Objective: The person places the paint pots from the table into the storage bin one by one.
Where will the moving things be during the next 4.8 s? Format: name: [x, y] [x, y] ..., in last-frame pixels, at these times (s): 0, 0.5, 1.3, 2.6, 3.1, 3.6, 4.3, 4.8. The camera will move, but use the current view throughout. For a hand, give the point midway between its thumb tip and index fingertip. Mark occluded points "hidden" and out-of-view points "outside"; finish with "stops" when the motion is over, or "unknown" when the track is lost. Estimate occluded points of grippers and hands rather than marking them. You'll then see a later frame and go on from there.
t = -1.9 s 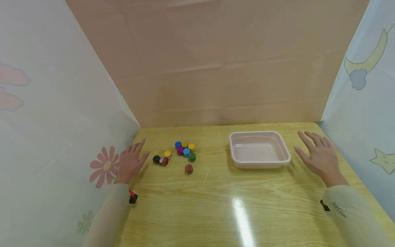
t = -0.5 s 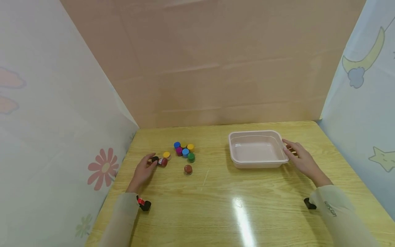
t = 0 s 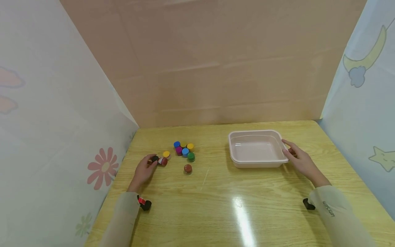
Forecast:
black paint pot: [154, 160] [154, 160] [154, 158] [169, 147] [176, 145] [184, 146] [199, 144] [209, 141]
pale pink plastic storage bin: [258, 148] [258, 148] [258, 148] [255, 149] [252, 149] [249, 149] [246, 149] [243, 149]
left hand: [157, 159] [157, 159] [156, 156] [171, 147] [178, 146] [188, 147] [204, 143] [214, 141]
right hand: [289, 146] [289, 146] [289, 146] [285, 147] [282, 147] [279, 147] [276, 146] [272, 146]

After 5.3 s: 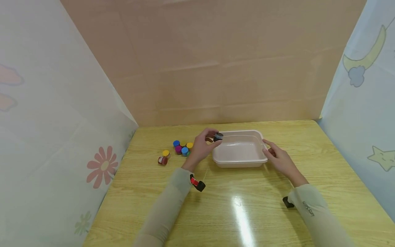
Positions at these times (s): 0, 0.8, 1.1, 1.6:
black paint pot: [218, 137] [228, 133] [232, 131] [241, 132]
left hand: [223, 137] [234, 134] [238, 131] [247, 132]

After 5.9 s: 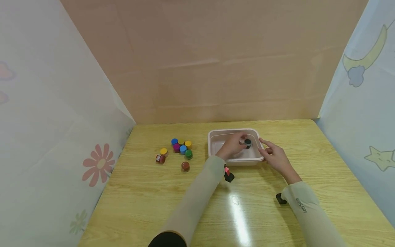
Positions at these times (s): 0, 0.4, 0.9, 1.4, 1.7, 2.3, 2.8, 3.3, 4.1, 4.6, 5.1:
brown paint pot: [185, 166] [185, 166] [185, 166] [185, 166] [185, 166] [185, 166] [185, 165] [185, 165] [186, 161] [190, 157] [192, 156]
left hand: [252, 141] [248, 138] [228, 140] [202, 149] [194, 157] [191, 162] [191, 166] [192, 168] [193, 164] [196, 160] [198, 157]

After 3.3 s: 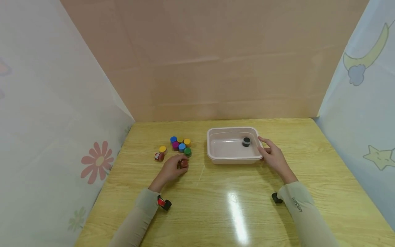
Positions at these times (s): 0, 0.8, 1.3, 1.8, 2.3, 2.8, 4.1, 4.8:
brown paint pot: [184, 163] [185, 159] [189, 155] [191, 154] [193, 154] [198, 151] [216, 147] [224, 144]
left hand: [191, 166] [192, 162] [195, 158] [197, 156] [199, 154] [202, 152] [222, 148] [230, 145]

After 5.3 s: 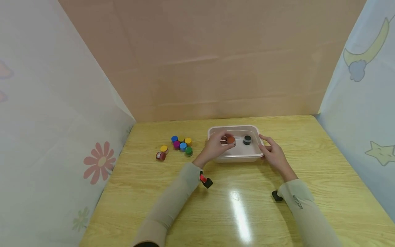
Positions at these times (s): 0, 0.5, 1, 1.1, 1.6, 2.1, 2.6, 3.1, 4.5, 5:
brown paint pot: [231, 141] [238, 139] [245, 140] [245, 140] [248, 142] [248, 142] [249, 144] stops
left hand: [238, 142] [246, 141] [252, 140] [252, 140] [255, 143] [256, 145] [256, 146] [257, 145] [244, 137] [221, 137]

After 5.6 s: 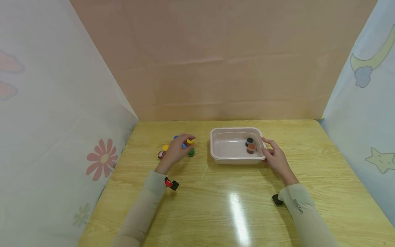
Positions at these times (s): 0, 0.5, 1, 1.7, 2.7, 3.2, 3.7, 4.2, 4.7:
left hand: [198, 143] [194, 149] [195, 151] [197, 155] [197, 155] [197, 153] [200, 153] [200, 152] [203, 151]

